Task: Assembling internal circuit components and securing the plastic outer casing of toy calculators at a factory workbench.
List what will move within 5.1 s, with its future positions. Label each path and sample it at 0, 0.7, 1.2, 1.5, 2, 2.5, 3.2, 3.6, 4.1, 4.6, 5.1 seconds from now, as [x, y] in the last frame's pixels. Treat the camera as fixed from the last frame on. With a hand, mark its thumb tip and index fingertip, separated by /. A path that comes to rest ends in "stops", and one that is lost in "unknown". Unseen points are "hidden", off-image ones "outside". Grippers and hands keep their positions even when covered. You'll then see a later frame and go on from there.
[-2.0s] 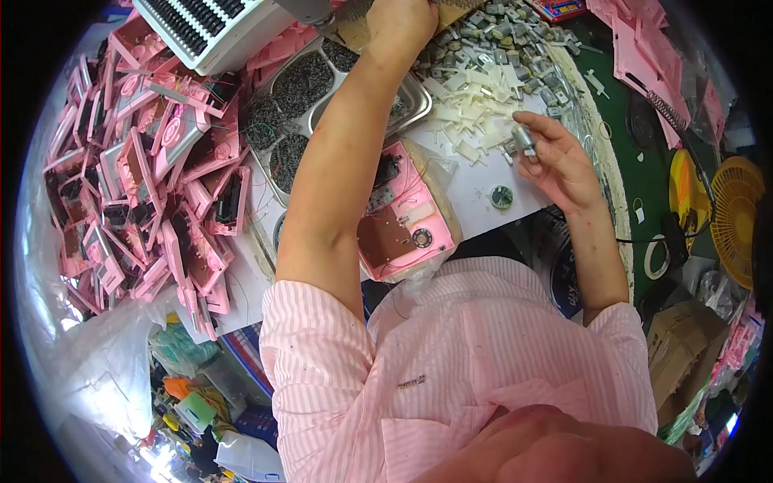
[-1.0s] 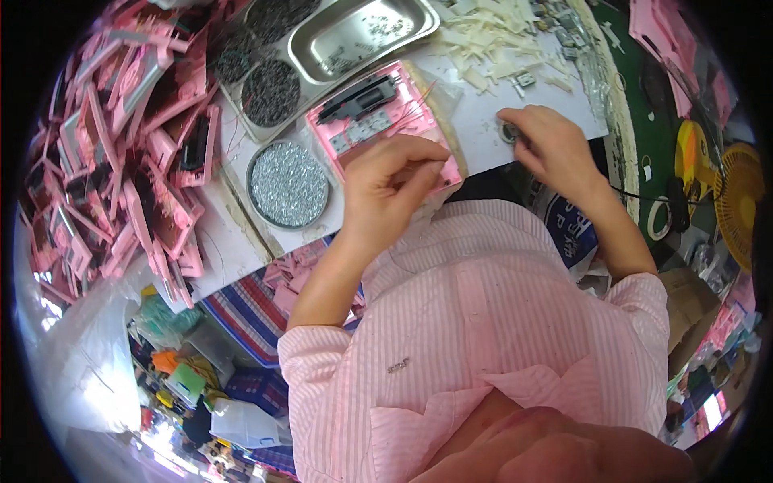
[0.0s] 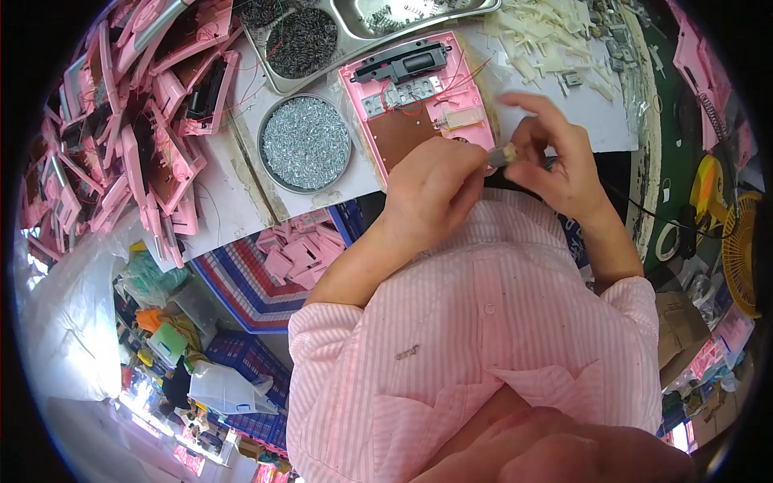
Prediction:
small silver motor: [499, 157] [478, 160] [496, 143] [508, 136] [470, 104] [455, 83] [450, 83] [453, 83] stops
black soldering iron: [732, 187] [732, 187] [732, 187] [732, 187] [732, 187] [732, 187] [732, 187] [732, 187] [732, 187] [733, 201] [587, 149]
left hand: [475, 166]/[480, 151] [455, 163]/[452, 151] [435, 130]/[435, 111] [455, 96]/[441, 82] [397, 102]/[392, 98] [414, 92]/[413, 83] [421, 133]/[415, 124] [430, 115]/[421, 74] [424, 102]/[428, 95] [441, 97]/[437, 89] [452, 99]/[447, 88]
right hand: [502, 164]/[496, 123] [492, 170]/[485, 152] [502, 158]/[496, 130] [513, 148]/[505, 118] [485, 108]/[474, 84] [465, 88]/[454, 66] [451, 106]/[447, 95] [464, 102]/[456, 91] [624, 92]/[624, 82] [737, 209]/[732, 210] [562, 144]/[573, 127]

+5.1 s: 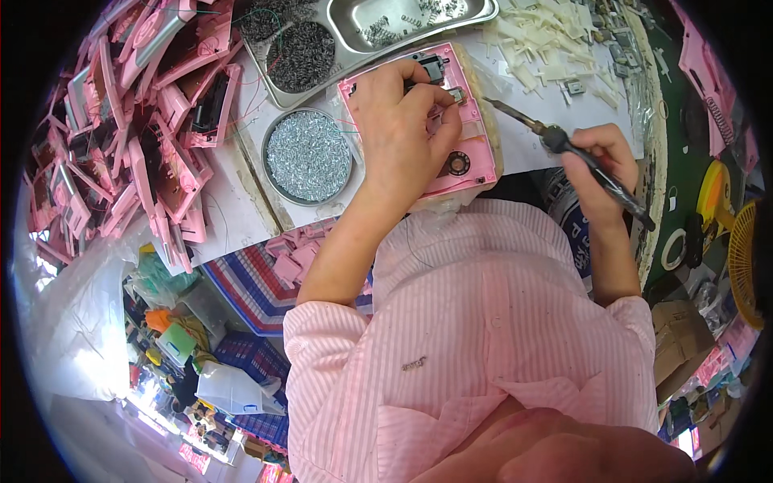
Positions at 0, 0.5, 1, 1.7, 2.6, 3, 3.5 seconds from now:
black soldering iron: [586, 163] [560, 155] [565, 165] [559, 153] [553, 158] [564, 159] [552, 134]
left hand: [450, 112]/[444, 101] [449, 110]/[443, 99] [448, 109]/[445, 98] [450, 105]/[443, 97] [450, 104]/[442, 94] [450, 112]/[424, 94] [416, 105]/[409, 99]
right hand: [562, 156]/[574, 138] [540, 152]/[550, 136] [547, 162]/[561, 144] [537, 152]/[551, 134] [534, 153]/[549, 136] [545, 152]/[559, 135] [538, 127]/[550, 98]

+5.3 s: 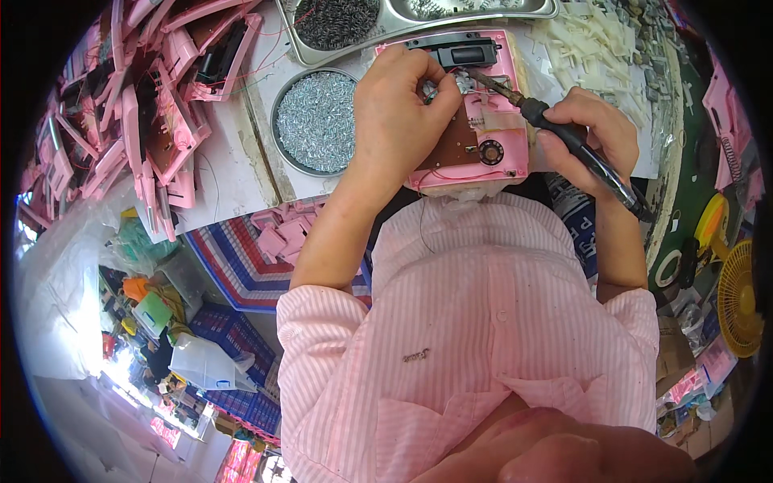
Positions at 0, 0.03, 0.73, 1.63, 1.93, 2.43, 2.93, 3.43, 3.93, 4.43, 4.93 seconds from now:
black soldering iron: [568, 139] [567, 139] [570, 131] [585, 139] [607, 151] [631, 148] [589, 144] [531, 133] [620, 184] [596, 199] [593, 199]
left hand: [449, 82]/[436, 85] [449, 82]/[437, 85] [450, 81]/[436, 86] [449, 77]/[437, 76] [446, 75]/[434, 74] [508, 135]/[502, 122] [486, 133]/[487, 124] [483, 128]/[481, 120] [487, 144]/[483, 134] stops
right hand: [540, 133]/[548, 111] [540, 133]/[548, 112] [542, 128]/[548, 108] [556, 136]/[565, 114] [582, 145]/[593, 124] [606, 141]/[621, 121] [553, 145]/[561, 101] [508, 129]/[507, 93] [600, 183]/[607, 159] [571, 197]/[573, 176] [569, 196]/[568, 175]

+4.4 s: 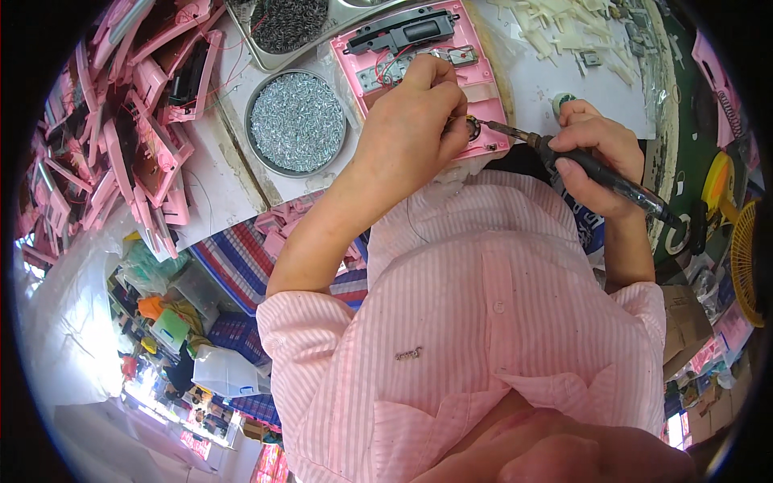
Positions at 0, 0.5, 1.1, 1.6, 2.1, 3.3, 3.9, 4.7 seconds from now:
black soldering iron: [587, 165] [584, 166] [577, 166] [592, 158] [587, 164] [748, 229] hidden hidden
left hand: [459, 123]/[456, 108] [461, 124]/[456, 113] [460, 124]/[457, 113] [462, 126]/[461, 113] [462, 125]/[469, 110] [455, 120]/[459, 109] [459, 128]/[461, 103] [416, 82]/[417, 69]

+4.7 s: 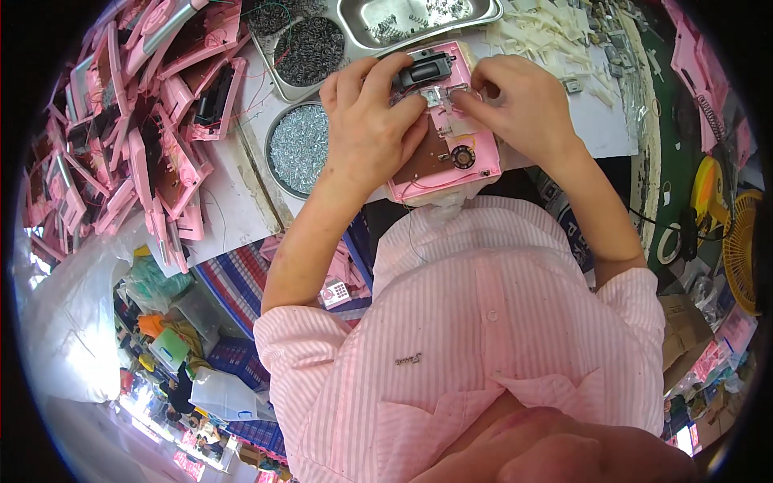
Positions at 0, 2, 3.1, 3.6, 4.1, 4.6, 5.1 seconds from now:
gray electric screwdriver: hidden hidden hidden hidden hidden [610, 107] [593, 80]
left hand: [419, 116]/[420, 105] [440, 152]/[413, 31] [400, 161]/[364, 128] [325, 161]/[311, 150] [306, 135]/[299, 142] [415, 167]/[407, 164] [328, 142]/[317, 134]

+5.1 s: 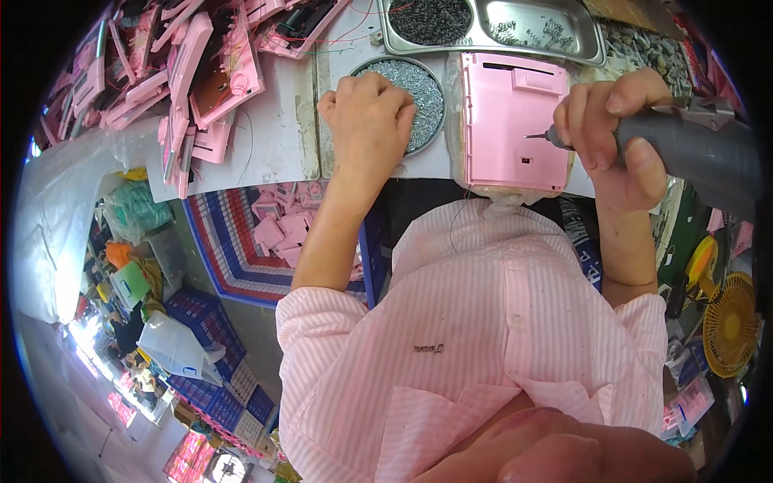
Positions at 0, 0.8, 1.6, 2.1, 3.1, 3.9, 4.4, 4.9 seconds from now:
gray electric screwdriver: [676, 147] [662, 254] [711, 265] [712, 274] [697, 156] [689, 147] [686, 152] [690, 166]
left hand: [410, 103]/[404, 91] [533, 187]/[531, 178] [549, 203]/[558, 192] [553, 199]/[554, 187] [543, 158]/[537, 150] [575, 139]/[561, 131] [577, 128]/[557, 122] [591, 167]/[571, 150]
right hand: [649, 177]/[620, 107] [603, 235]/[613, 212] [692, 309]/[696, 247] [690, 315]/[697, 257] [645, 147]/[634, 112] [714, 161]/[703, 120] [726, 177]/[710, 119] [741, 202]/[725, 170]

